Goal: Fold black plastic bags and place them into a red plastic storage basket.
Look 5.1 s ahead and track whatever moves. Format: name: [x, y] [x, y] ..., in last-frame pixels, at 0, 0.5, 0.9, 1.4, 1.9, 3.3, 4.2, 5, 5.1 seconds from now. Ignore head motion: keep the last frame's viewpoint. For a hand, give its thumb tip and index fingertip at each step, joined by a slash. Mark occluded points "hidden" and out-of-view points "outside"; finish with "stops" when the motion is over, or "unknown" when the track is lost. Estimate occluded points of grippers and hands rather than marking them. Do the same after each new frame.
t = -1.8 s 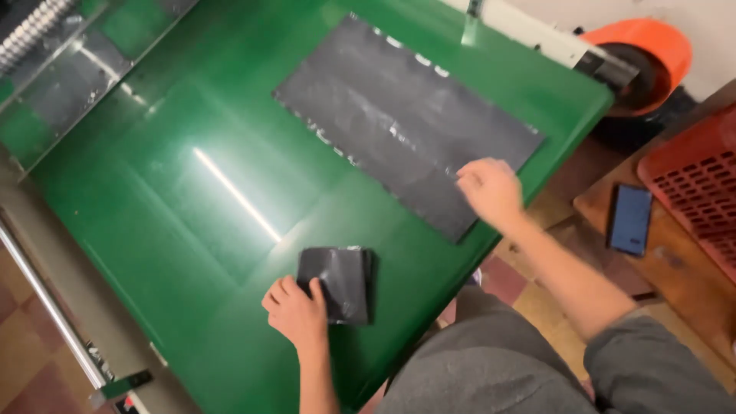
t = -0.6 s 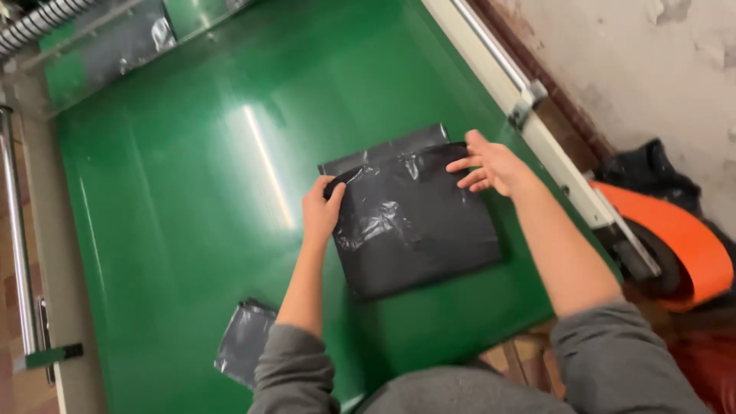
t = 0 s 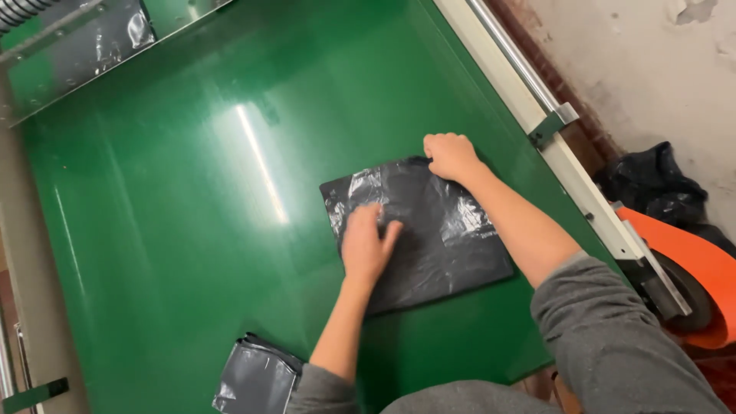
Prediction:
black plastic bag: [255, 377] [255, 377] [255, 377] [255, 377] [255, 377] outside outside hidden hidden
black plastic bag: [420, 233] [415, 269] [419, 269] [457, 279] [479, 292] outside outside hidden hidden
left hand: [389, 219]/[376, 205] [320, 264]/[348, 253] [379, 326]/[375, 321] [426, 253]/[425, 268] [431, 322]/[421, 315] outside outside outside/[422, 413] outside/[417, 413]
right hand: [434, 170]/[434, 158] [481, 289]/[476, 288] [436, 329]/[418, 305] [486, 299]/[469, 291] [480, 312]/[487, 292] outside outside [551, 381]/[579, 356] [522, 339]/[564, 321]

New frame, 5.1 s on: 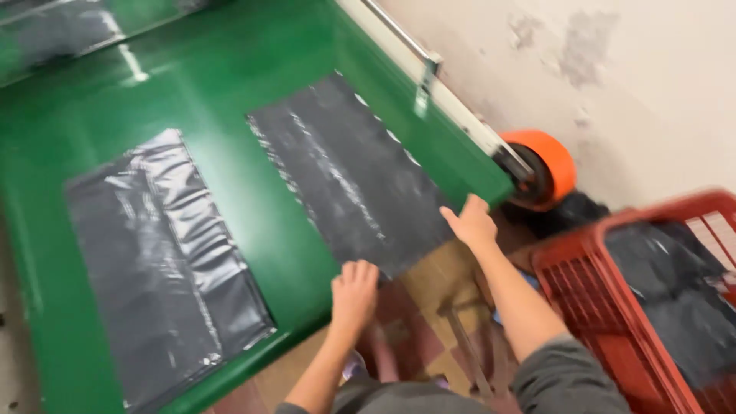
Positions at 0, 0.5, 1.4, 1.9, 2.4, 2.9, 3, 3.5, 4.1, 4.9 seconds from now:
black plastic bag: [351, 175] [348, 209] [338, 190] [338, 207] [356, 213] [370, 215] [376, 212] [387, 196] stops
black plastic bag: [167, 270] [167, 270] [167, 270] [167, 270] [167, 270] [167, 270] [167, 270] [185, 253] [204, 274] [233, 250]
left hand: [371, 286]/[371, 271] [343, 278]/[342, 273] [292, 173]/[279, 173] [252, 234]/[280, 223] [333, 272]/[326, 273] [348, 199]/[334, 207] [346, 196]/[333, 202] [255, 352]/[209, 329] [173, 407]/[173, 390] [120, 222]/[99, 221]
right hand: [444, 212]/[471, 196] [480, 216]/[471, 218] [339, 143]/[337, 130] [389, 199]/[380, 194] [356, 257]/[341, 243] [395, 218]/[390, 219] [402, 215]/[400, 219] [271, 298]/[264, 280] [271, 326]/[249, 330] [206, 184]/[203, 167]

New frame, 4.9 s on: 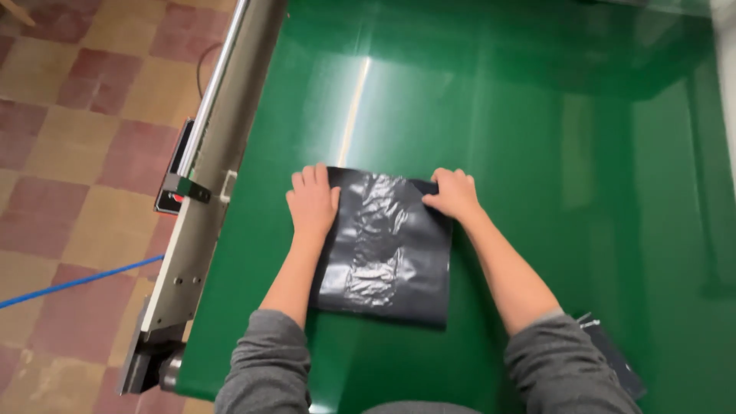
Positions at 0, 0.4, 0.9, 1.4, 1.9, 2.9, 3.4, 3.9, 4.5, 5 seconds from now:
black plastic bag: [609, 356] [609, 356] [609, 356] [609, 356] [609, 356] outside outside outside outside hidden
black plastic bag: [383, 247] [364, 271] [363, 285] [405, 297] [534, 373] outside outside outside outside hidden
left hand: [340, 190]/[325, 175] [277, 230]/[324, 233] [305, 317]/[307, 307] [381, 272]/[369, 276] [515, 359]/[501, 345] outside outside outside outside outside
right hand: [425, 198]/[435, 178] [415, 297]/[409, 293] [386, 335]/[378, 317] [416, 327]/[410, 319] [560, 393]/[595, 391] outside outside outside outside outside

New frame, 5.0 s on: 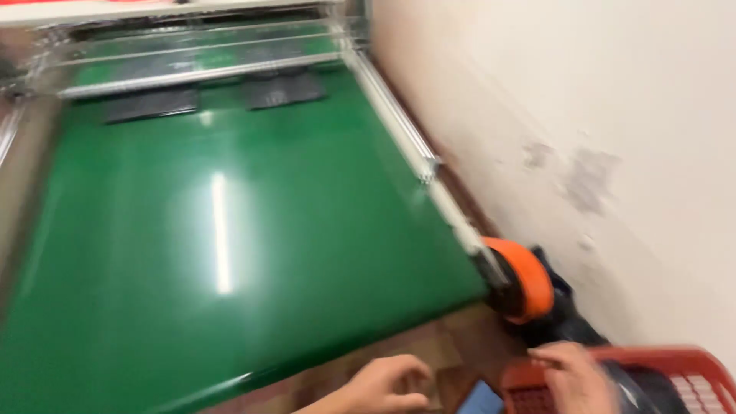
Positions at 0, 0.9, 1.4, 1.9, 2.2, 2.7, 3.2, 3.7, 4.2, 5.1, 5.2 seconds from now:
black plastic bag: [153, 92] [153, 92] [57, 271] [67, 273] [143, 260] [148, 243] [112, 276] [135, 287] [151, 310] [187, 300] [187, 300]
black plastic bag: [279, 78] [279, 78] [279, 78] [279, 78] [279, 78] [279, 78] [279, 78] [279, 78] [279, 78] [279, 78] [300, 210]
left hand: [424, 405]/[426, 382] [155, 361]/[136, 320] [149, 378]/[137, 354] [68, 361]/[68, 356] [107, 242]/[105, 242] [141, 248]/[129, 241] [75, 304]/[113, 299] [164, 317]/[151, 286] [142, 361]/[143, 363] [297, 350]/[298, 318] [321, 352]/[322, 320]
right hand: [553, 375]/[542, 364] [182, 367]/[182, 320] [201, 346]/[187, 328] [229, 339]/[230, 329] [207, 223]/[214, 216] [209, 233]/[212, 220] [198, 294]/[189, 287] [142, 305]/[154, 270] [150, 376]/[142, 354] [341, 327]/[350, 296] [349, 330]/[358, 293]

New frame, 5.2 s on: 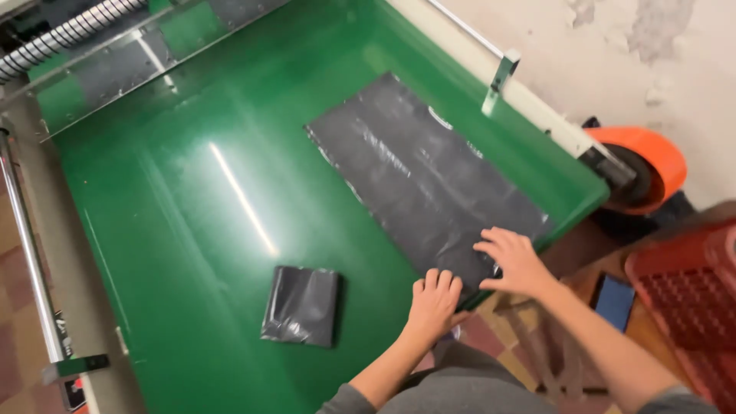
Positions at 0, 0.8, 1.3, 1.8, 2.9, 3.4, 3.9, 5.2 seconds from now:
black plastic bag: [301, 306] [301, 306] [301, 306] [301, 306] [301, 306] [301, 306] [329, 290] [691, 271]
black plastic bag: [425, 184] [428, 190] [406, 178] [409, 180] [436, 192] [455, 176] [334, 269] [666, 266]
left hand: [466, 315]/[456, 284] [458, 285]/[449, 280] [337, 146]/[328, 147] [373, 162]/[379, 163] [407, 171]/[415, 191] [420, 163]/[414, 162] [289, 277]/[276, 277] [586, 286]/[596, 260]
right hand: [481, 283]/[478, 244] [524, 218]/[517, 214] [400, 105]/[400, 100] [404, 122]/[402, 114] [460, 205]/[454, 202] [469, 187]/[470, 185] [350, 275]/[348, 260] outside

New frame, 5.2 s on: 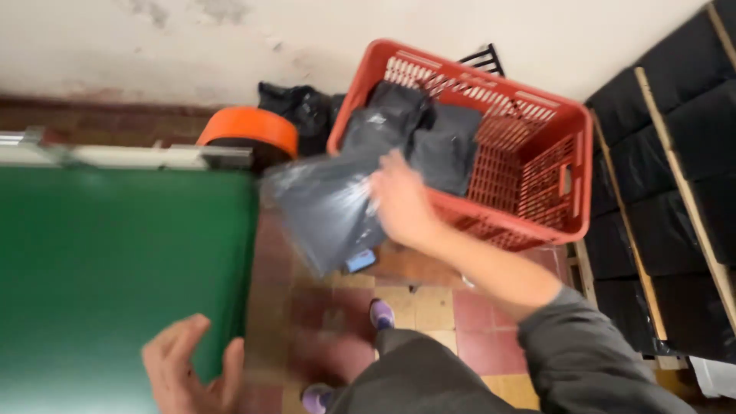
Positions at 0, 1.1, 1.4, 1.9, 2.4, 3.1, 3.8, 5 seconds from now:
left hand: [236, 335]/[203, 325] [273, 373]/[287, 388] outside outside outside outside outside outside

